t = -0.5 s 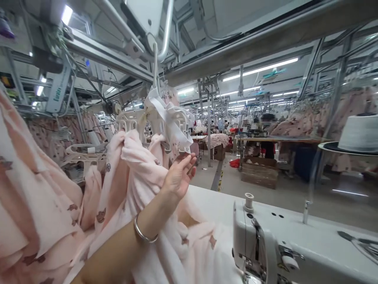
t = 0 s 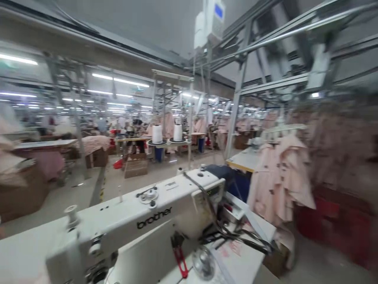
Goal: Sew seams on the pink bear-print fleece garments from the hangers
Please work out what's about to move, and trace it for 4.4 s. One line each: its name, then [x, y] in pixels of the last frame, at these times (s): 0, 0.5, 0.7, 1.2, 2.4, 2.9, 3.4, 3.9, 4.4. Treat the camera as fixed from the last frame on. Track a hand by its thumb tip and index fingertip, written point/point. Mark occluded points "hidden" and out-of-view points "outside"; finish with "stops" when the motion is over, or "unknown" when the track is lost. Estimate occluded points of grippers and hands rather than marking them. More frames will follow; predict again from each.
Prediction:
pink bear-print fleece garment: [27, 278] [27, 278] [27, 278] [27, 278] outside outside hidden hidden hidden

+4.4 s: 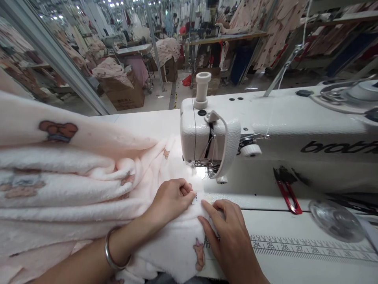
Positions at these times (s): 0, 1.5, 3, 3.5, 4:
small white label: [198, 197] [199, 195] [195, 174] stops
left hand: [196, 193]/[192, 197] [190, 224]/[198, 203] [182, 201]/[192, 184] [183, 200]/[193, 182] [183, 197]/[193, 182]
right hand: [205, 217]/[203, 203] [205, 215]/[202, 201] [218, 187]/[200, 177] [213, 199]/[196, 182] [212, 196]/[196, 180]

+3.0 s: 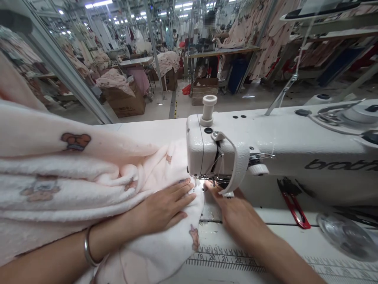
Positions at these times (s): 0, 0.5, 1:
right hand: [222, 199]/[204, 188] [217, 212]/[200, 193] [216, 209]/[200, 191]

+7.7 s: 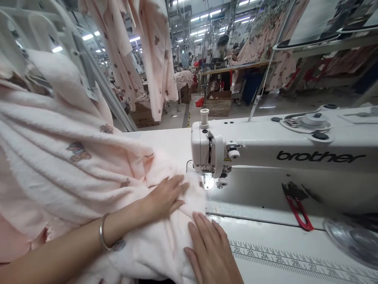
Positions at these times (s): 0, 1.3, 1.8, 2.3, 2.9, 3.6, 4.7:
pink bear-print fleece garment: [106, 181] [107, 176] [107, 176] [107, 176] [107, 176] [107, 176] [126, 178]
small white label: hidden hidden hidden [209, 225] [205, 218] [188, 187] [202, 196]
left hand: [182, 200]/[188, 186] [168, 146]/[169, 134] [96, 100]/[94, 94] [199, 231]/[208, 212] [208, 218]/[202, 217] [191, 189]/[189, 193] [200, 192]/[197, 198]

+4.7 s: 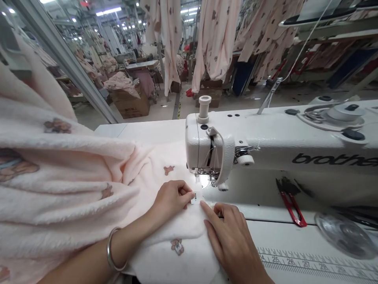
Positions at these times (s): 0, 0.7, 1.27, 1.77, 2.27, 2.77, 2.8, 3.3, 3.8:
pink bear-print fleece garment: [100, 189] [102, 188] [99, 190] [99, 187] [103, 178] [105, 178] [105, 178] [105, 177] [108, 176]
small white label: [196, 197] [196, 196] [196, 198] [197, 198] [198, 186] [196, 185] [196, 185] [195, 183] [198, 180]
left hand: [195, 193]/[191, 199] [194, 192]/[190, 194] [189, 227]/[196, 203] [189, 227]/[198, 204] [188, 219]/[197, 195] [187, 213]/[197, 190] [187, 213]/[197, 189] [187, 208]/[196, 188] [187, 196]/[194, 182]

